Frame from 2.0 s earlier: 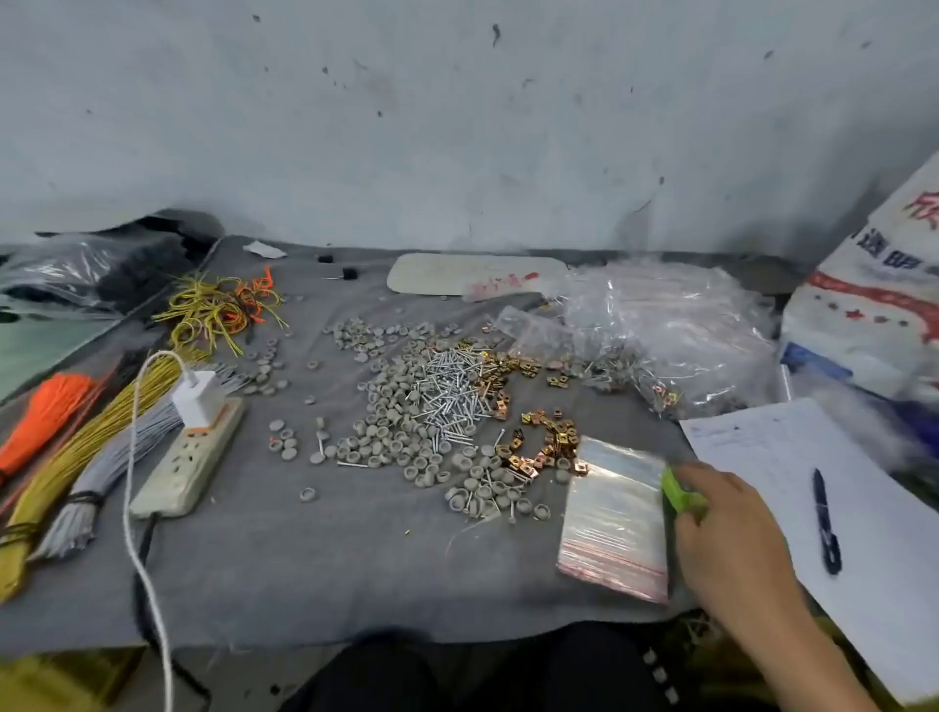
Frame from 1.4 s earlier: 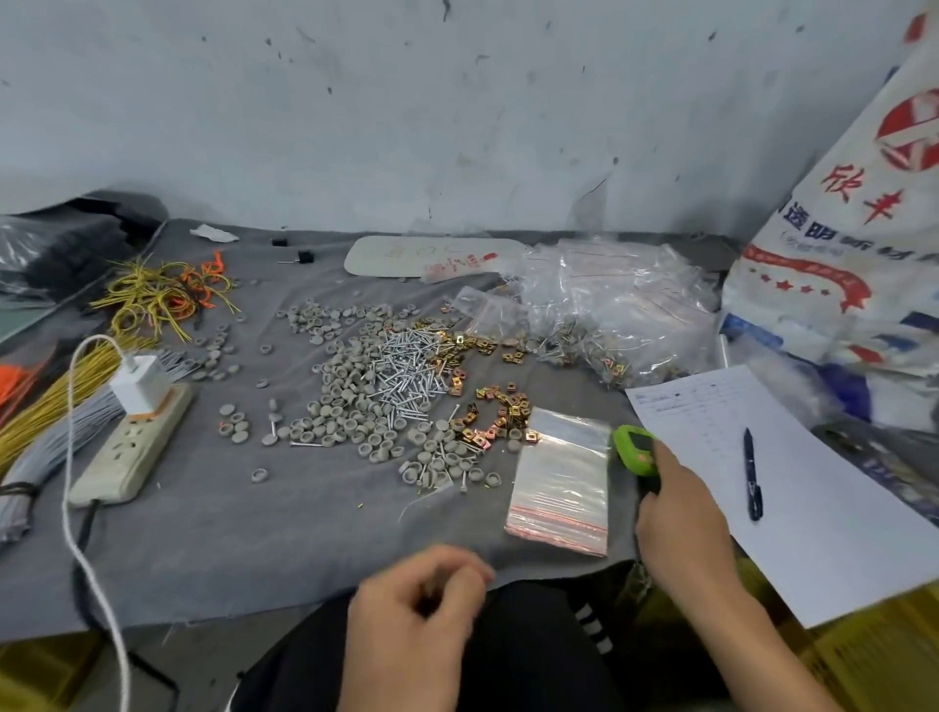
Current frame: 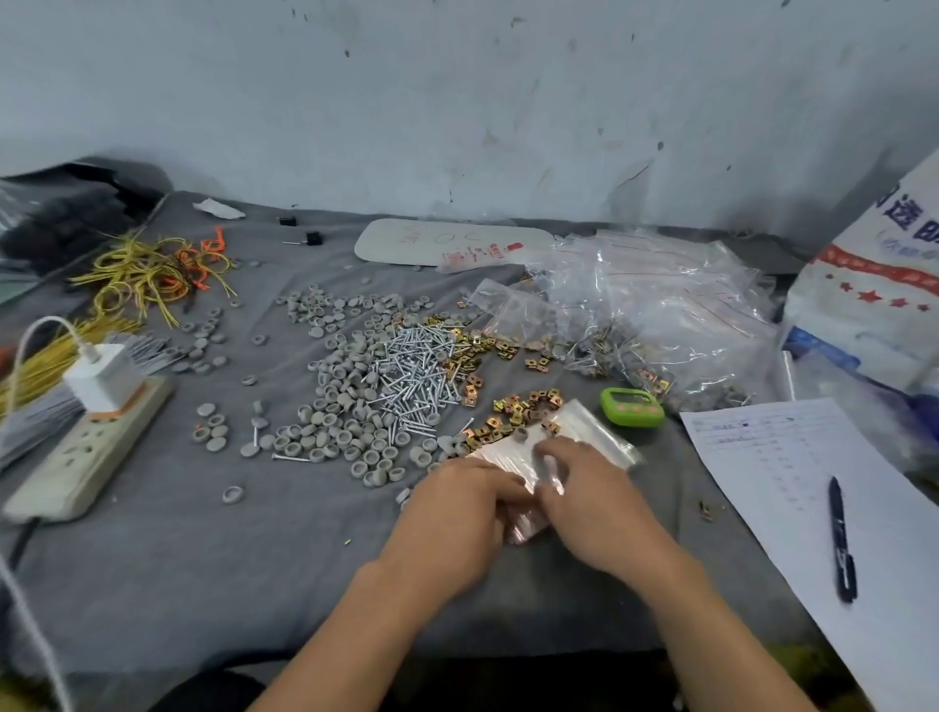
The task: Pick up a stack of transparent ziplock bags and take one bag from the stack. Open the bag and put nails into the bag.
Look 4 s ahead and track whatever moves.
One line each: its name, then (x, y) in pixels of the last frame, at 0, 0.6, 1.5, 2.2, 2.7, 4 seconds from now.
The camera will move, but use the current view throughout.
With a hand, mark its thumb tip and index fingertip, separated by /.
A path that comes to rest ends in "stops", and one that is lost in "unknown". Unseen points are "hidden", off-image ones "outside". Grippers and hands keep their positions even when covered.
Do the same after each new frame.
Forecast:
stack of clear ziplock bags: (555, 458) (535, 451) (552, 477) (575, 458) stops
single clear ziplock bag: hidden (502, 464) (500, 342) (434, 487) (405, 397) (412, 390)
left hand: (493, 516)/(539, 497) (491, 487)/(475, 416) (508, 484)/(526, 460) (407, 419)/(421, 409) (380, 424)/(378, 425) (430, 425)/(427, 423)
right hand: (539, 474)/(531, 443) (505, 470)/(522, 426) (513, 365)/(503, 359) (427, 410)/(419, 408) (429, 402)/(425, 392) (428, 410)/(419, 430)

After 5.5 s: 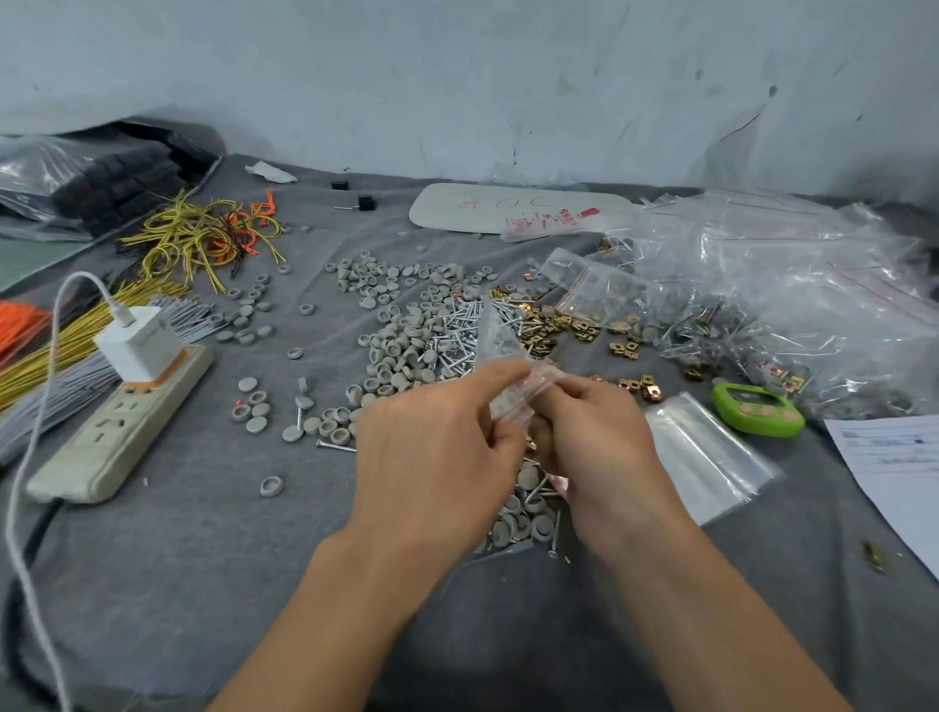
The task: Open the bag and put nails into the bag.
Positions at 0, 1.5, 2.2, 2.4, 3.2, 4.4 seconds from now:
single clear ziplock bag: (508, 370) (375, 391) (407, 394) (409, 394) (454, 399) (431, 389)
left hand: (505, 425)/(540, 356) (376, 420)/(381, 334) (409, 426)/(424, 350) (414, 423)/(424, 345) (453, 445)/(487, 340) (435, 429)/(449, 356)
right hand: (525, 389)/(505, 409) (468, 401)/(463, 384) (500, 395)/(470, 386) (486, 364)/(480, 347) (438, 427)/(428, 414) (427, 392)/(415, 416)

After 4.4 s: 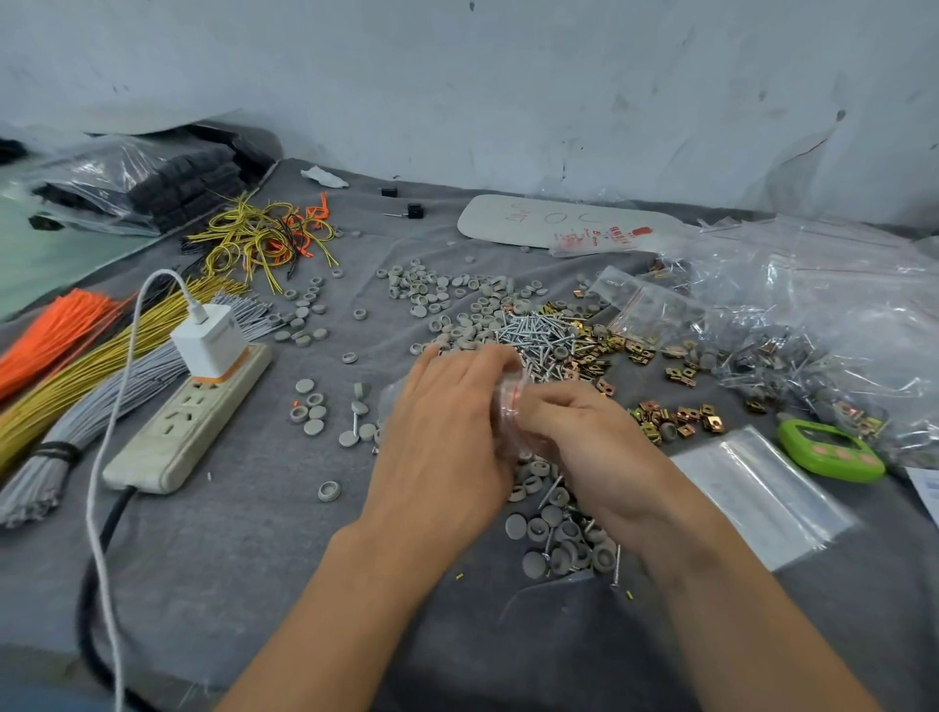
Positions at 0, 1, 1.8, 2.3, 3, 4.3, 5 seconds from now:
single clear ziplock bag: (499, 407) (469, 397) (481, 402) (491, 399) (477, 397) (506, 428) (505, 405)
left hand: (496, 447)/(517, 374) (476, 428)/(461, 343) (490, 420)/(477, 374) (482, 444)/(511, 372) (478, 421)/(484, 366) (527, 449)/(532, 406) (524, 420)/(509, 378)
right hand: (497, 411)/(485, 434) (542, 405)/(522, 401) (494, 399)/(494, 385) (471, 419)/(459, 410) (538, 389)/(530, 365) (500, 430)/(486, 431) (533, 435)/(527, 418)

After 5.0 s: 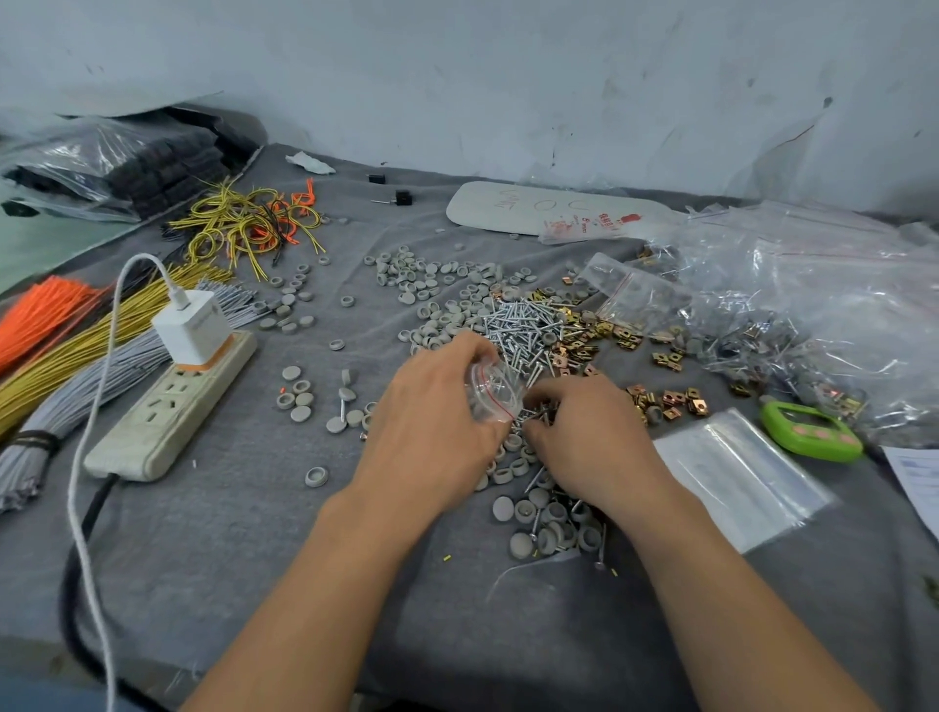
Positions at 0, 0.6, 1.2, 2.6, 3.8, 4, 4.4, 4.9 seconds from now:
single clear ziplock bag: (493, 389) (522, 396) (531, 404) (515, 386) (540, 394) (514, 366) (506, 366) (539, 401)
left hand: (512, 404)/(497, 362) (532, 418)/(525, 362) (539, 423)/(553, 374) (512, 413)/(514, 351) (541, 413)/(549, 361) (518, 383)/(513, 334) (478, 387)/(501, 342) (557, 423)/(555, 369)
right hand: (522, 419)/(516, 403) (584, 365)/(572, 376) (528, 408)/(501, 400) (555, 471)/(565, 465) (586, 382)/(579, 382) (571, 404)/(572, 414) (533, 476)/(540, 467) (557, 396)/(558, 391)

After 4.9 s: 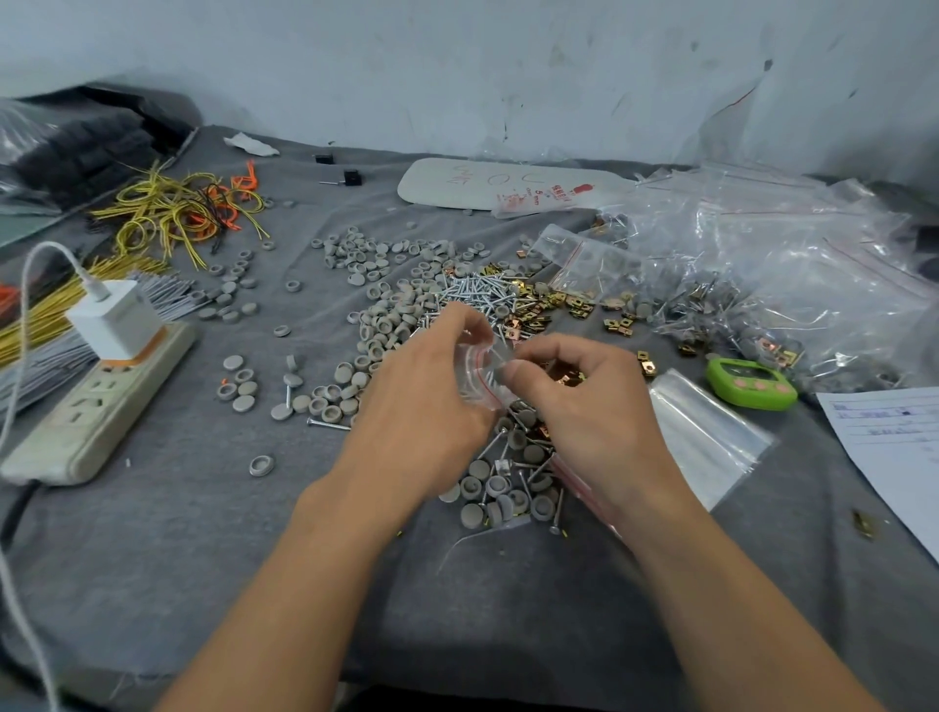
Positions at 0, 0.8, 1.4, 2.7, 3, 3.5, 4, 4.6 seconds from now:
single clear ziplock bag: (481, 371) (437, 328) (490, 385) (484, 367) (485, 376) (452, 332) (401, 313) (401, 336)
left hand: (502, 392)/(494, 337) (443, 342)/(437, 300) (510, 405)/(505, 361) (496, 387)/(484, 334) (508, 396)/(506, 343) (469, 345)/(453, 310) (418, 291)/(421, 287) (382, 286)/(429, 310)
right hand: (498, 364)/(499, 359) (481, 420)/(515, 428) (502, 385)/(491, 374) (526, 359)/(520, 336) (488, 378)/(477, 356) (520, 369)/(507, 366) (488, 440)/(466, 446) (468, 413)/(464, 416)

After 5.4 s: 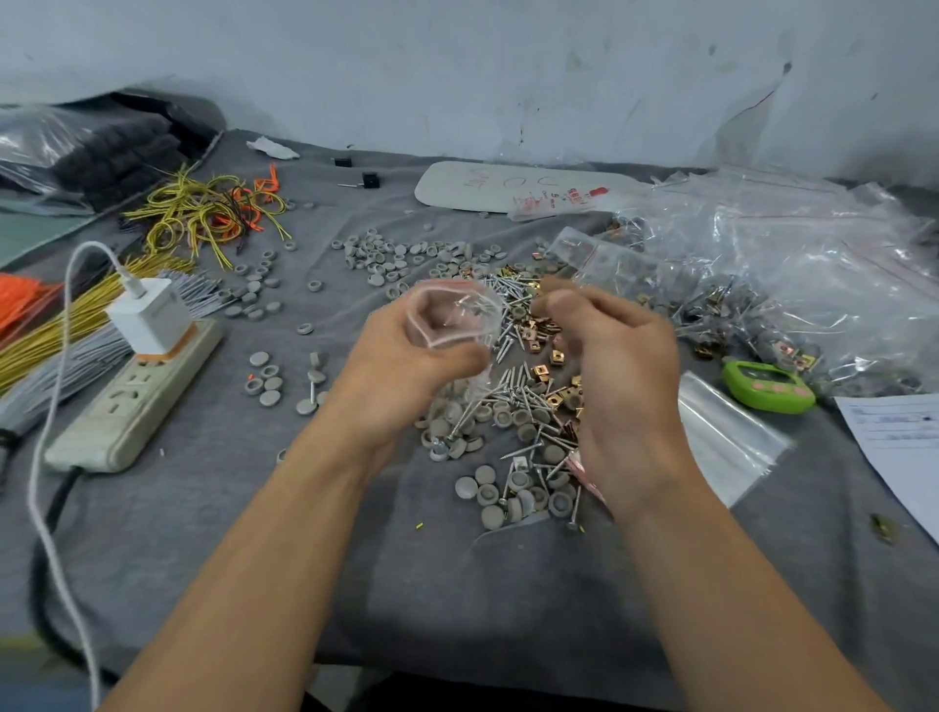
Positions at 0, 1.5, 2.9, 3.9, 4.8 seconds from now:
single clear ziplock bag: (455, 323) (478, 363) (525, 348) (560, 380) (563, 377)
small bunch of silver nails: hidden hidden (514, 349) (526, 390) (524, 393)
left hand: (488, 359)/(485, 295) (517, 419)/(516, 294) (476, 356)/(488, 357) (492, 449)/(513, 378) (483, 431)/(511, 383)
right hand: (533, 306)/(523, 297) (461, 363)/(451, 368) (564, 386)/(549, 314) (609, 406)/(591, 346) (614, 404)/(589, 343)

